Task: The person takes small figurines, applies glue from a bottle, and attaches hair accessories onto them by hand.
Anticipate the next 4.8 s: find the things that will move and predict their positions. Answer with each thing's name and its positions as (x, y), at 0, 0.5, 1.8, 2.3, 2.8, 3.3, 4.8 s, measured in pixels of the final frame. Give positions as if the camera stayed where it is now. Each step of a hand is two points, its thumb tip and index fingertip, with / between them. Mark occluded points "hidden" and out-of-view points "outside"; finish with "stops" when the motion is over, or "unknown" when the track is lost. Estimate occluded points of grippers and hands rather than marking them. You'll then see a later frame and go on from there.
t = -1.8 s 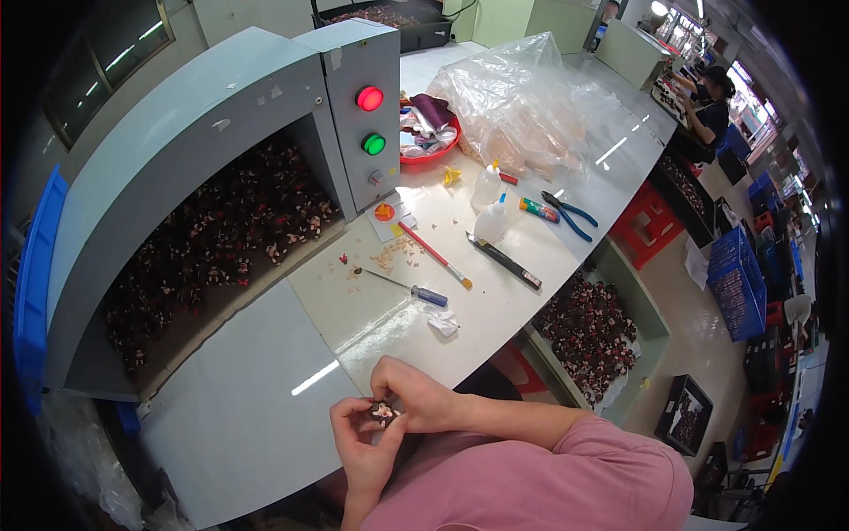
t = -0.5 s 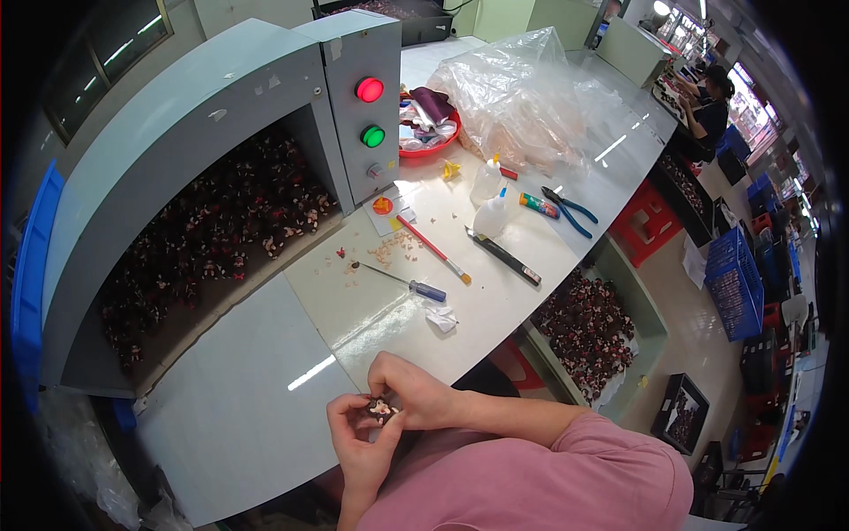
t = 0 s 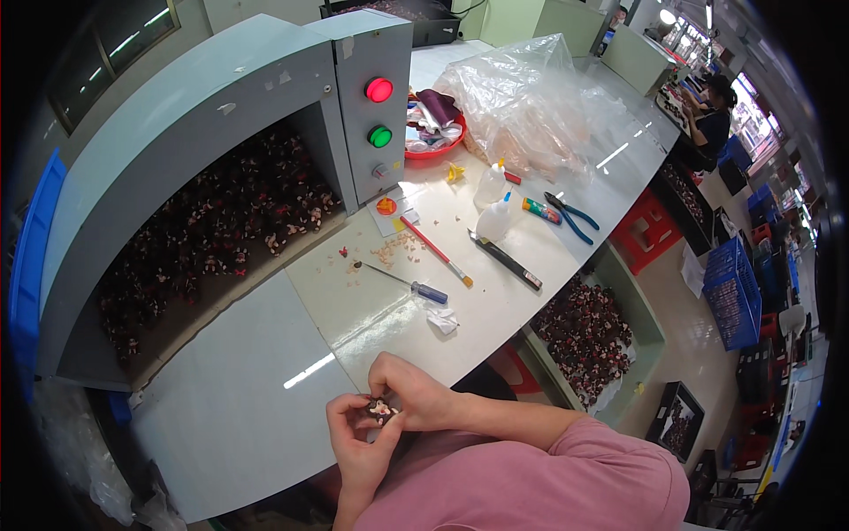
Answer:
small brown monkey figurine: (379, 410) (380, 411) (378, 413) (376, 414) (362, 415) (373, 405) (368, 411)
left hand: (404, 420)/(364, 401) (406, 421)/(365, 401) (402, 423)/(362, 402) (397, 426)/(359, 384) (386, 425)/(356, 391) (390, 415)/(352, 396) (392, 420)/(360, 400)
right hand: (376, 421)/(385, 393) (377, 420)/(384, 393) (375, 423)/(382, 396) (376, 413)/(377, 390) (375, 412)/(367, 390) (379, 412)/(372, 390) (429, 297)/(428, 280)

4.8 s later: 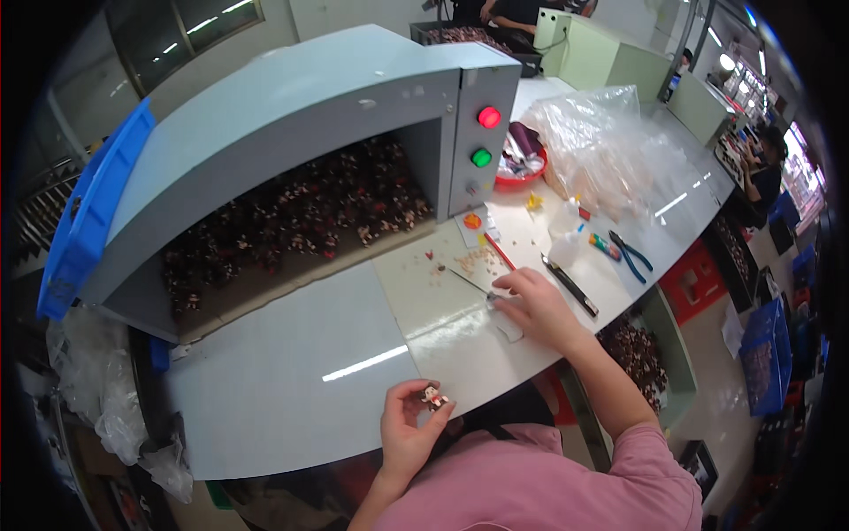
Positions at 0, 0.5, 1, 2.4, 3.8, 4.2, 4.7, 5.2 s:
black utility knife: (570, 285) (570, 285) (570, 285) (519, 325) (467, 392) (467, 390) (461, 365) (456, 342)
right hand: (506, 303)/(507, 289) (563, 287)/(565, 283) (589, 278)/(592, 269) (535, 344)/(525, 332) (456, 399)/(458, 388) (454, 397)/(457, 387) (453, 399)/(456, 390) (461, 353)/(455, 337)

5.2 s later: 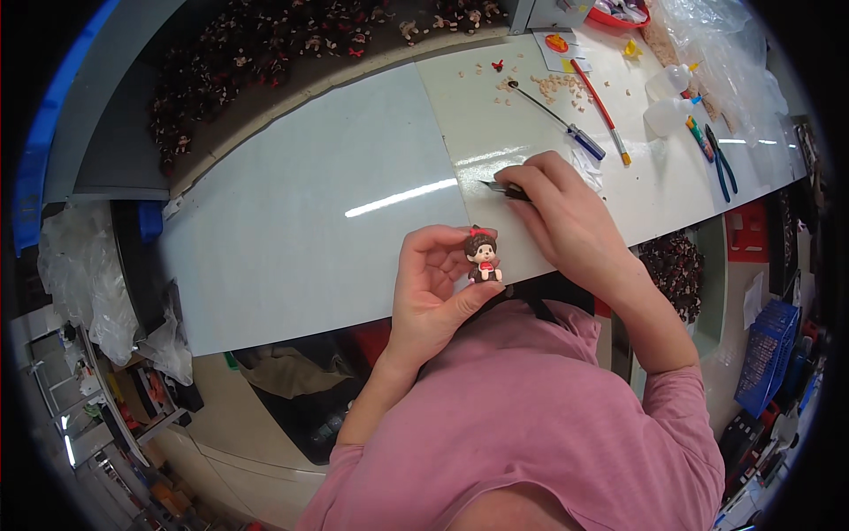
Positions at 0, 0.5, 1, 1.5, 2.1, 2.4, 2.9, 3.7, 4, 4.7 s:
small brown monkey figurine: (483, 256) (474, 272) (472, 253) (475, 258) (476, 264) (474, 261) (477, 260) (480, 258) (479, 262) (502, 264)
left hand: (497, 293)/(465, 234) (494, 291)/(461, 252) (497, 272)/(460, 239) (497, 274)/(465, 245) (496, 278)/(469, 248) (496, 279)/(469, 246) (499, 280)/(468, 244) (499, 276)/(466, 243) (499, 278)/(468, 248) (517, 279)/(489, 249)
right hand: (525, 208)/(521, 184) (473, 293)/(478, 248) (453, 266)/(482, 230) (456, 268)/(485, 233) (456, 270)/(484, 241) (455, 271)/(485, 239) (459, 268)/(488, 238) (459, 270)/(488, 238) (457, 274)/(489, 242) (469, 272)/(498, 241)

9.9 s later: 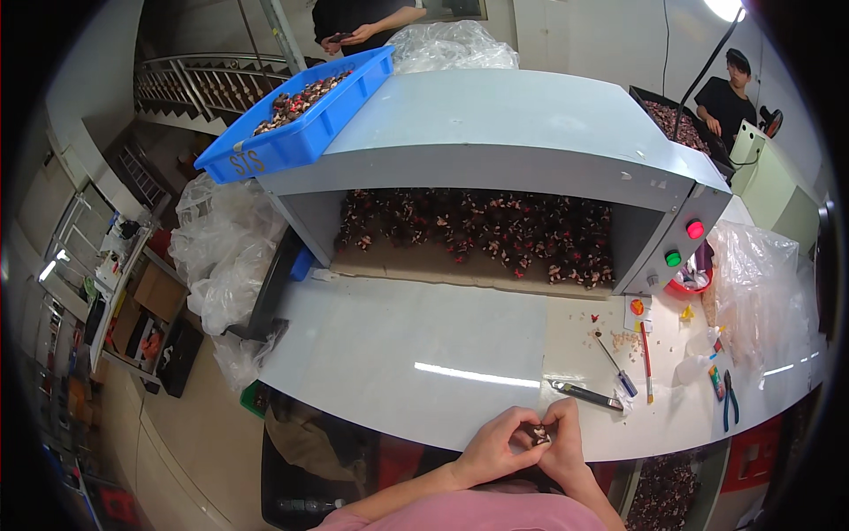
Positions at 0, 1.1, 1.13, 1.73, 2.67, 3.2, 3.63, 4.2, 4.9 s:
small brown monkey figurine: (539, 434) (538, 435) (539, 435) (538, 435) (654, 414) (785, 351) (597, 422) (575, 429) (551, 435)
left hand: (547, 447)/(540, 424) (546, 448)/(539, 424) (546, 447)/(539, 423) (544, 450)/(538, 424) (538, 428)/(531, 396) (535, 433)/(533, 420) (534, 438)/(531, 434) (542, 496)/(582, 494) (616, 510)/outside
right hand: (520, 435)/(551, 421) (521, 435)/(550, 422) (522, 436)/(550, 422) (522, 435)/(551, 421) (627, 414)/(661, 403) (775, 338)/(793, 340) (575, 427)/(610, 411) (528, 442)/(561, 422) (528, 441)/(561, 422)

